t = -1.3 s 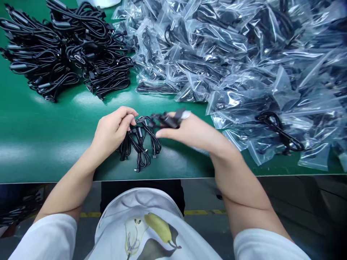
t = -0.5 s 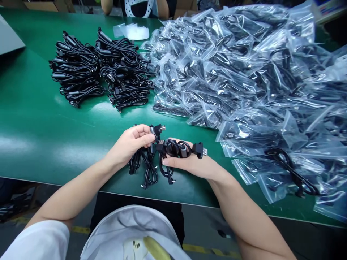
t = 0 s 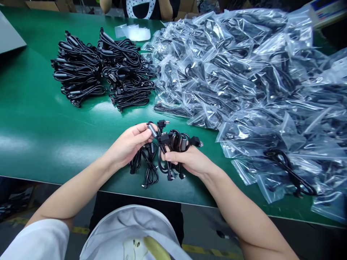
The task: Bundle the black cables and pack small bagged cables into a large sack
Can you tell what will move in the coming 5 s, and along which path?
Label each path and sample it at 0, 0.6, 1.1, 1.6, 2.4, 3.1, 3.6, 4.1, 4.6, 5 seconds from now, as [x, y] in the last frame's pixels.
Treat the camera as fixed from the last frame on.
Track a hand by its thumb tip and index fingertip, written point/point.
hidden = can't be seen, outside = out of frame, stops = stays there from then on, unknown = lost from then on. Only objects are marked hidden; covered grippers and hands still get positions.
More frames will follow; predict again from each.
bunch of coiled black cables: [179, 144] [180, 143] [181, 146] [177, 145] [200, 130] [194, 132] [184, 139] [140, 110] [79, 111] [84, 108]
coiled black USB cable: [162, 148] [161, 144] [161, 148] [165, 142] [187, 130] [186, 132] [176, 139] hidden hidden hidden
left hand: [156, 129]/[158, 132] [153, 131]/[149, 122] [149, 121]/[156, 125] [159, 131]/[154, 120] [173, 163]/[165, 163] [163, 151]/[161, 154] [141, 137]/[136, 127] [130, 141]/[135, 132] [129, 136]/[134, 130] [130, 137]/[134, 135]
right hand: [161, 156]/[171, 158] [161, 152]/[171, 151] [161, 158]/[172, 156] [160, 150]/[162, 145] [183, 131]/[179, 132] [191, 129]/[182, 126] [169, 140]/[169, 136] [125, 122]/[131, 114] [90, 120]/[71, 98] [142, 144]/[149, 143]

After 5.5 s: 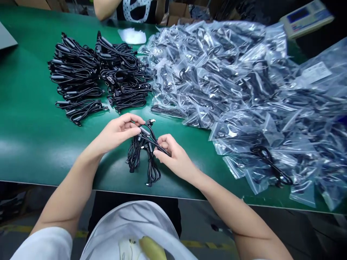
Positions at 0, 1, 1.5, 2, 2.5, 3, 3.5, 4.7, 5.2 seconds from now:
coiled black USB cable: [153, 141] [158, 150] [156, 148] [161, 153] [179, 135] [190, 134] [195, 135] [169, 145] [172, 147]
coiled black USB cable: [152, 165] [152, 165] [152, 165] [152, 165] [152, 165] [152, 165] [152, 165] [157, 142] [159, 152]
coiled black USB cable: [135, 152] [135, 152] [135, 152] [135, 152] [135, 152] [135, 152] [135, 152] [138, 153] [140, 158]
left hand: [142, 130]/[142, 125] [155, 136]/[151, 131] [155, 141]/[153, 130] [154, 136]/[157, 129] [159, 142]/[156, 137] [165, 158]/[158, 158] [163, 155]/[158, 154] [145, 134]/[147, 129] [163, 148]/[155, 139]
right hand: [154, 151]/[158, 147] [153, 147]/[149, 153] [152, 148]/[149, 153] [156, 147]/[150, 155] [170, 135]/[174, 136] [175, 134]/[178, 135] [177, 132]/[181, 134] [165, 151]/[172, 153] [154, 156]/[161, 154]

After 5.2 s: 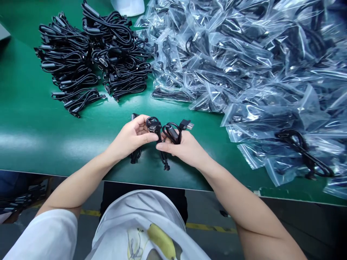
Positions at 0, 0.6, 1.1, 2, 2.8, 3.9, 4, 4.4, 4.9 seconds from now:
coiled black USB cable: [173, 134] [168, 137] [170, 138] [179, 137] [203, 133] [187, 135] [179, 138] stops
coiled black USB cable: [159, 141] [158, 139] [158, 139] [166, 134] [193, 116] [180, 135] [172, 138] [170, 139] [171, 140]
coiled black USB cable: [137, 150] [137, 150] [137, 150] [137, 150] [137, 150] [141, 140] [143, 140] [158, 138] [162, 141]
left hand: [162, 136]/[154, 126] [157, 129]/[153, 124] [156, 125]/[149, 114] [159, 130]/[155, 116] [170, 149]/[162, 149] [145, 131]/[145, 120] [148, 129]/[145, 117] [154, 127]/[148, 120] [156, 125]/[147, 117]
right hand: [153, 145]/[162, 143] [153, 138]/[155, 145] [155, 136]/[158, 144] [164, 125]/[160, 128] [191, 112]/[186, 109] [168, 129]/[170, 131] [158, 135]/[161, 136] [151, 148]/[154, 144] [156, 145]/[156, 143]

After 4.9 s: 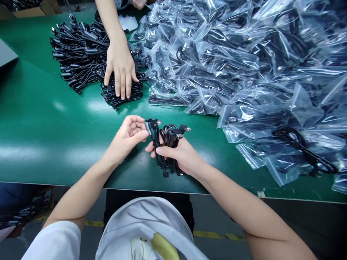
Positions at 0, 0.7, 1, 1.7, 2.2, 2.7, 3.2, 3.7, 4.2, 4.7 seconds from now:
coiled black USB cable: [173, 144] [171, 145] [170, 146] [196, 130] [197, 128] [181, 140] [169, 143] [170, 146] [164, 150] [161, 150]
coiled black USB cable: [158, 147] [155, 145] [155, 147] [180, 124] [183, 123] [171, 137] [161, 139] [159, 143] hidden hidden
coiled black USB cable: [132, 152] [132, 152] [132, 152] [132, 152] [132, 152] [133, 136] [148, 136] [153, 142] [153, 147] [147, 144]
left hand: [151, 131]/[144, 124] [153, 135]/[143, 127] [151, 134]/[144, 125] [168, 157]/[163, 157] [169, 154]/[169, 159] [139, 137]/[132, 126] [152, 135]/[143, 126] [143, 125]/[146, 128] [140, 127]/[144, 126] [138, 128]/[143, 123]
right hand: [153, 150]/[152, 149] [152, 151]/[148, 150] [154, 150]/[151, 147] [170, 128]/[168, 124] [172, 127]/[172, 124] [159, 142]/[166, 136] [148, 151]/[149, 140] [155, 150]/[158, 145] [151, 152]/[153, 150] [152, 149]/[151, 147]

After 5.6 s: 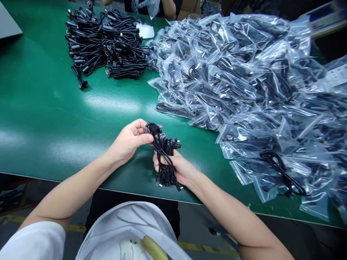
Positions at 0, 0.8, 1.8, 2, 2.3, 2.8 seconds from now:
coiled black USB cable: [170, 160] [178, 152] [207, 139] [213, 142] [215, 143] [201, 134]
coiled black USB cable: [163, 153] [165, 150] [201, 137] [207, 138] [208, 138] [192, 134]
left hand: [157, 137]/[148, 133] [164, 135]/[164, 126] [170, 155]/[165, 146] [170, 155]/[164, 146] [171, 155]/[165, 145] [159, 149]/[161, 136]
right hand: [158, 159]/[156, 158] [160, 149]/[162, 146] [192, 133]/[186, 129] [194, 138]/[188, 134] [196, 141]/[189, 134] [187, 134]/[186, 128]

